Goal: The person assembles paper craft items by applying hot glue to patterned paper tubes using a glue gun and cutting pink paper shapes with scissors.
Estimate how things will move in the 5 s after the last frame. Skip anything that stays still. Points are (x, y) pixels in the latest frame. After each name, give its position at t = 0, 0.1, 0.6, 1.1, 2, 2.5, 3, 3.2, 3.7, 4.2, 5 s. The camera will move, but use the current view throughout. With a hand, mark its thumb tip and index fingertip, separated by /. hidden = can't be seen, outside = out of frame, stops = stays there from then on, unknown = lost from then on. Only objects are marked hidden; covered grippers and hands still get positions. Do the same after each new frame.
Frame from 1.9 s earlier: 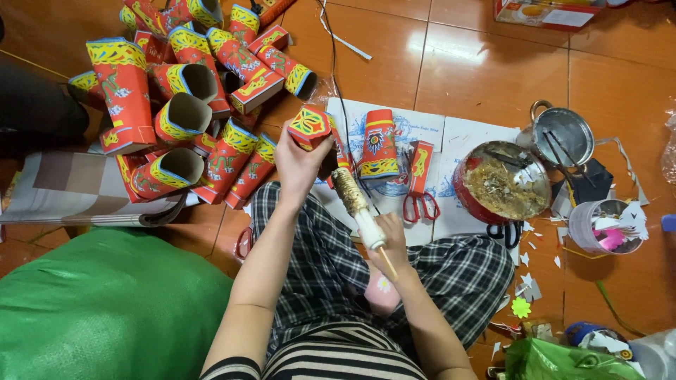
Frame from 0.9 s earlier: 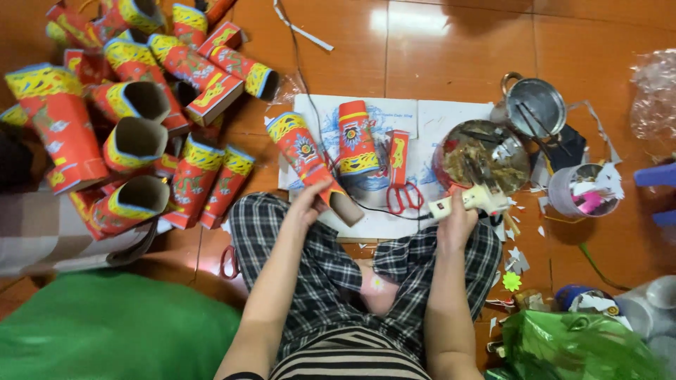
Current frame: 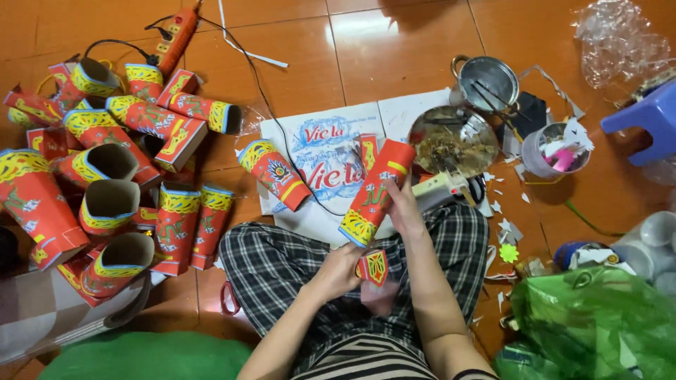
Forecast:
red paper boot foot: (371, 267) (375, 272) (302, 217) (327, 210) (296, 196) (298, 197) (317, 188) (310, 189) (306, 196) (204, 175) (163, 144)
red patterned paper tube: (378, 192) (379, 194) (381, 250) (363, 250) (370, 226) (367, 237) (367, 229) (361, 228) (363, 213) (246, 140) (178, 106)
red paper boot foot: (369, 152) (369, 152) (369, 152) (369, 152) (369, 152) (369, 152) (369, 152) (369, 152) (369, 152) (369, 152) (371, 172)
left hand: (366, 279)/(370, 252) (365, 284)/(371, 257) (307, 198)/(287, 185) (349, 221)/(327, 190) (313, 198)/(269, 172) (330, 205)/(287, 168) (302, 205)/(308, 182) (305, 196)/(313, 182) (300, 208)/(303, 196) (213, 181)/(217, 190) (166, 145)/(172, 160)
right hand: (385, 176)/(409, 160) (385, 181)/(408, 162) (367, 264)/(374, 210) (358, 264)/(357, 223) (425, 240)/(424, 248) (381, 249)/(373, 241) (396, 221)/(392, 215) (402, 215)/(388, 217) (402, 197)/(398, 201) (402, 199)/(396, 193) (366, 202)/(376, 179)

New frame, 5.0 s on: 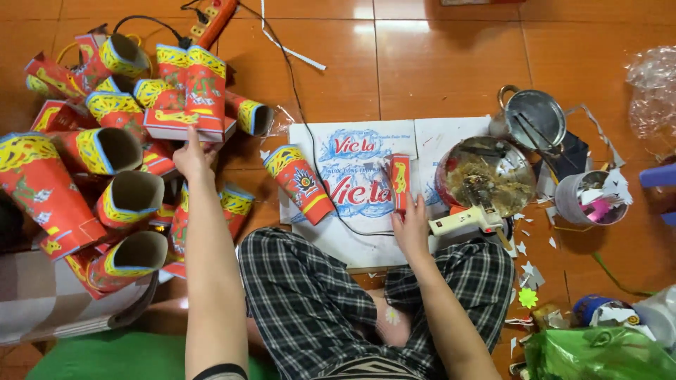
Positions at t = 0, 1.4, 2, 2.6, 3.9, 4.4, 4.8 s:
white hot glue gun: (475, 217) (491, 210) (415, 258) (399, 247) (402, 236) (485, 204) (491, 225)
red paper boot foot: (185, 125) (195, 110) stops
red patterned paper tube: (205, 84) (214, 70) stops
red paper boot foot: (400, 180) (318, 194) (303, 181) (295, 188) (296, 182) (327, 201) (323, 226)
red patterned paper tube: (299, 184) (299, 184) (299, 184) (299, 184) (299, 184) (299, 184) (362, 182)
left hand: (187, 125)/(191, 140) (318, 191)/(308, 187) (318, 206)/(287, 169) (326, 211)/(293, 174) (301, 171)/(283, 169) (312, 187)/(312, 193) (335, 226)/(330, 213)
right hand: (392, 213)/(407, 190) (460, 201)/(453, 205) (388, 273)/(377, 272) (380, 268)/(373, 274) (403, 245)/(387, 250) (469, 201)/(466, 204) (399, 237)/(404, 208)

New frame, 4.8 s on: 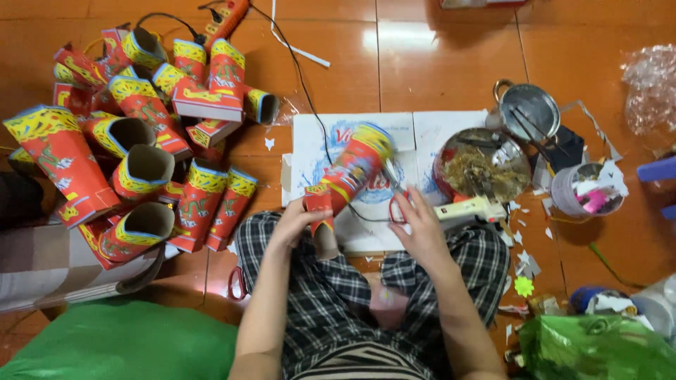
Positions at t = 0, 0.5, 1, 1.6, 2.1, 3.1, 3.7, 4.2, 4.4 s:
red paper boot foot: (320, 216) (315, 216) (334, 192) (363, 200) (309, 174) (339, 176) (345, 175) (341, 181) (345, 186)
red patterned paper tube: (354, 167) (368, 222) (385, 260) (387, 248) (388, 219) (395, 233) (391, 228) stops
left hand: (330, 213)/(326, 202) (327, 222)/(325, 192) (358, 203)/(338, 185) (378, 218)/(363, 182) (340, 179)/(310, 167) (330, 199)/(329, 169) (333, 185)/(344, 173) (330, 187)/(339, 174) (337, 190)/(342, 174)
right hand: (390, 223)/(395, 194) (376, 246)/(372, 197) (371, 272)/(375, 224) (376, 252)/(381, 220) (447, 251)/(445, 250) (446, 241)/(415, 234) (417, 233)/(409, 228) (429, 223)/(413, 229) (429, 224)/(413, 234)

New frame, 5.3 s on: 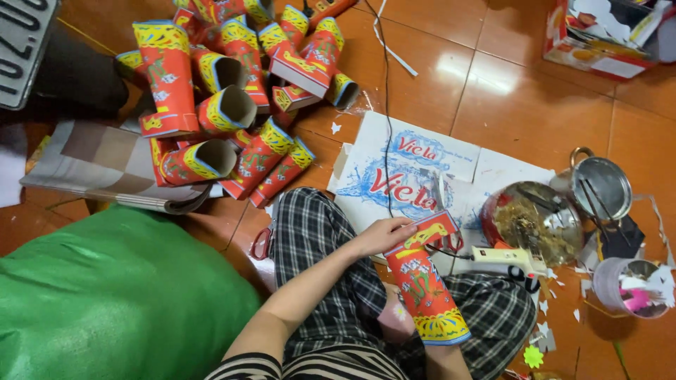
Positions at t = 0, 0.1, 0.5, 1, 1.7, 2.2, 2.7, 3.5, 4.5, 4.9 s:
red paper boot foot: (423, 234) (416, 234) (410, 236) (412, 234) (396, 216) (399, 213) (260, 89) stops
red patterned paper tube: (428, 296) (423, 294) (417, 291) (420, 288) (425, 260) (439, 248) (311, 47) hidden (295, 55) hidden
left hand: (416, 230)/(418, 227) (411, 230)/(411, 227) (409, 234)/(407, 231) (408, 232)/(404, 237) (389, 213)/(386, 222) (390, 235)/(385, 217) (285, 101)/(281, 108) (371, 185)/(373, 187) (378, 203)/(374, 203) (381, 211)/(378, 213)
right hand: (437, 288)/(431, 255) (435, 286)/(429, 257) (439, 289)/(434, 270) (446, 292)/(441, 279) (454, 271)/(447, 265) (491, 265)/(484, 256) (460, 259)/(457, 253) (471, 272)/(480, 275) (454, 231)/(452, 233) (406, 251)/(400, 255)

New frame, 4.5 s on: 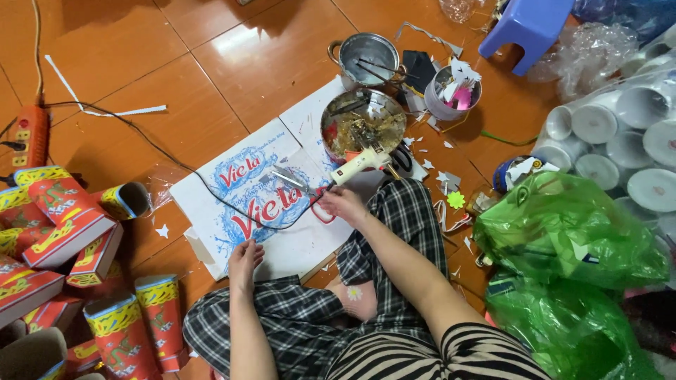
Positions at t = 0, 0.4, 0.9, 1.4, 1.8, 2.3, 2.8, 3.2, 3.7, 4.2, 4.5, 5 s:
pink paper flower: (462, 97) (462, 97) (462, 97) (462, 97) (462, 97) (462, 97) (451, 97) (402, 170) (326, 262) (285, 259) stops
left hand: (251, 241)/(253, 241) (260, 244)/(264, 245) (305, 251)/(325, 255) (307, 272)/(310, 257) (310, 268)/(309, 254) (318, 286)/(304, 265) (322, 288)/(306, 265) (338, 252)/(326, 230) (321, 264)/(321, 265) (297, 266)/(275, 253) (339, 282)/(333, 265) (334, 280)/(330, 270)
right hand: (324, 193)/(327, 192) (308, 247)/(310, 253) (328, 248)/(322, 254) (449, 184)/(463, 194) (458, 181)/(458, 168) (457, 109)/(453, 104) (465, 95)/(465, 90) (410, 172)/(413, 152) (358, 227)/(357, 214) (443, 131)/(440, 128) (446, 105)/(441, 102) (451, 98)/(452, 97)

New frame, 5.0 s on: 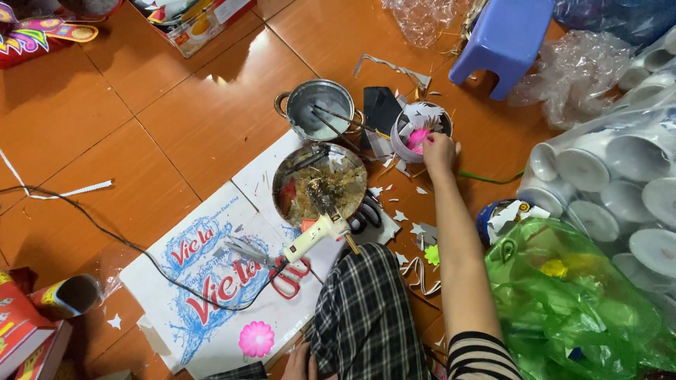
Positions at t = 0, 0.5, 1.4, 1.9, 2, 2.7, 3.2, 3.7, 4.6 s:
red-handled scissors: (276, 266) (276, 266) (276, 266) (276, 266) (276, 266) (276, 266) (276, 266) (276, 266) outside
stack of pink paper flowers: (419, 140) (418, 145) (263, 353) outside outside outside outside outside outside
left hand: (314, 356)/(310, 343) (311, 358)/(308, 347) (281, 321)/(280, 303) (231, 346)/(230, 330) (233, 346)/(232, 330) (232, 351)/(238, 331) (220, 375)/(234, 348) (218, 367)/(217, 360) outside/(191, 364)
right hand: (426, 141)/(427, 138) (428, 143)/(427, 137) (290, 305)/(295, 320) (304, 338)/(288, 346) (302, 341)/(285, 348) (244, 358)/(225, 340) (254, 358)/(251, 357) (246, 346)/(246, 350) outside

